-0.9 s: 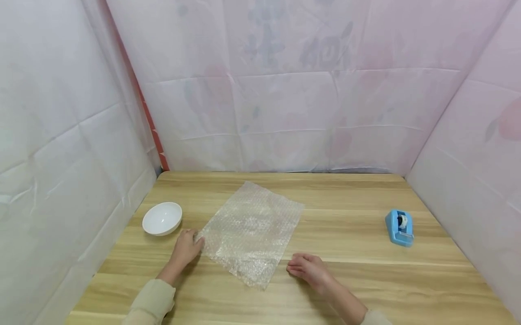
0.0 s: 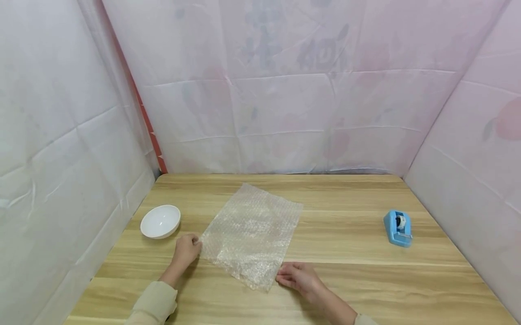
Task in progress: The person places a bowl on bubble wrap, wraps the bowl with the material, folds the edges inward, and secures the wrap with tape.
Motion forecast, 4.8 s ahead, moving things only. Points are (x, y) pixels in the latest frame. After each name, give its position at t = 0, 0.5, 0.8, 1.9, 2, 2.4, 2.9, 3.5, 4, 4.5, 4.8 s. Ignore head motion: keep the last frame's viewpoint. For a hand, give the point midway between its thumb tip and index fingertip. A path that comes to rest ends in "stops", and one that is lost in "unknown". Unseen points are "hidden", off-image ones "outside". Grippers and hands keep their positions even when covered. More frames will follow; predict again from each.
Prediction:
clear bubble wrap sheet: (251, 233) (249, 233) (248, 232) (262, 231) stops
white bowl: (160, 221) (160, 221) (160, 221) (160, 221) (160, 221) (160, 221) (160, 221) (160, 221) (160, 221) (160, 221) (142, 211)
left hand: (203, 246) (200, 244) (198, 244) (216, 262) (216, 262) (215, 262) (215, 263) (216, 263) (214, 261) (158, 222) (136, 213)
right hand: (290, 272) (283, 274) (283, 274) (312, 262) stops

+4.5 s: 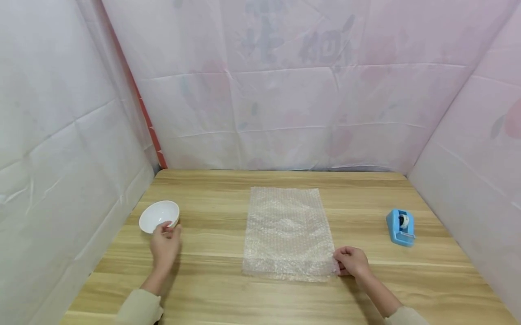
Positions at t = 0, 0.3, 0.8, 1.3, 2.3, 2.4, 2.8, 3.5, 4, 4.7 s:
white bowl: (159, 217) (160, 216) (160, 217) (160, 216) (162, 217) (165, 216) (180, 213) (210, 210) (227, 213) (255, 214)
left hand: (179, 228) (156, 219) (142, 221) (144, 223) (149, 227) (152, 226) (167, 221) (199, 216) (217, 218) (248, 215)

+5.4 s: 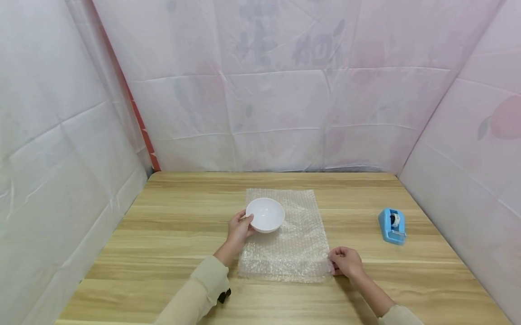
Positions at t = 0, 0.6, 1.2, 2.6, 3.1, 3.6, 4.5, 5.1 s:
white bowl: (265, 215) (276, 216) (280, 217) stops
left hand: (258, 215) (269, 216) (274, 217) stops
right hand: (340, 260) (340, 261) (340, 261) (338, 270) (337, 262) (331, 249) (312, 216) (303, 215)

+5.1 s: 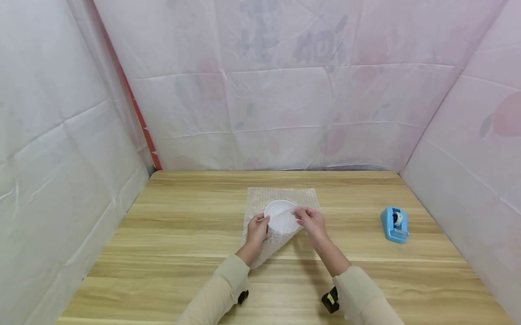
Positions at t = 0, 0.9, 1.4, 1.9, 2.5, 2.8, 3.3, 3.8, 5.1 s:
left hand: (276, 218) (261, 216) (247, 206) (250, 206) (250, 206) (252, 202) (256, 201) (257, 195) (282, 202)
right hand: (305, 212) (295, 236) (295, 236) stops

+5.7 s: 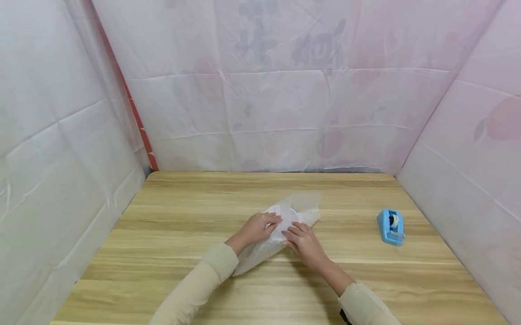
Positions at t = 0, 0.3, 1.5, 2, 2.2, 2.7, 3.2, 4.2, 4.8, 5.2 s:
left hand: (288, 224) (287, 228) (270, 249) (247, 272) (243, 276) (246, 261) (256, 244) (282, 223) (287, 216) (289, 218)

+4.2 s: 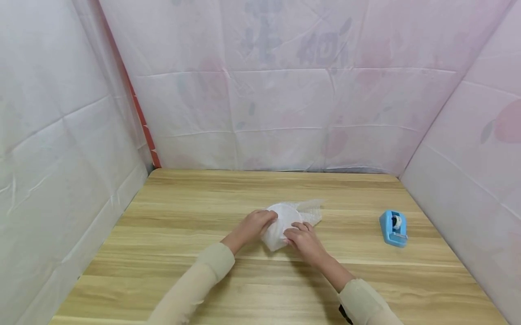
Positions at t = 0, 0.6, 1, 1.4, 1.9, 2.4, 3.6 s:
left hand: (284, 222) (289, 215) (291, 217) (285, 215) (288, 217) (288, 221) (291, 242)
right hand: (293, 242) (292, 241) (292, 233) (295, 231) (297, 225) (291, 240) (295, 239)

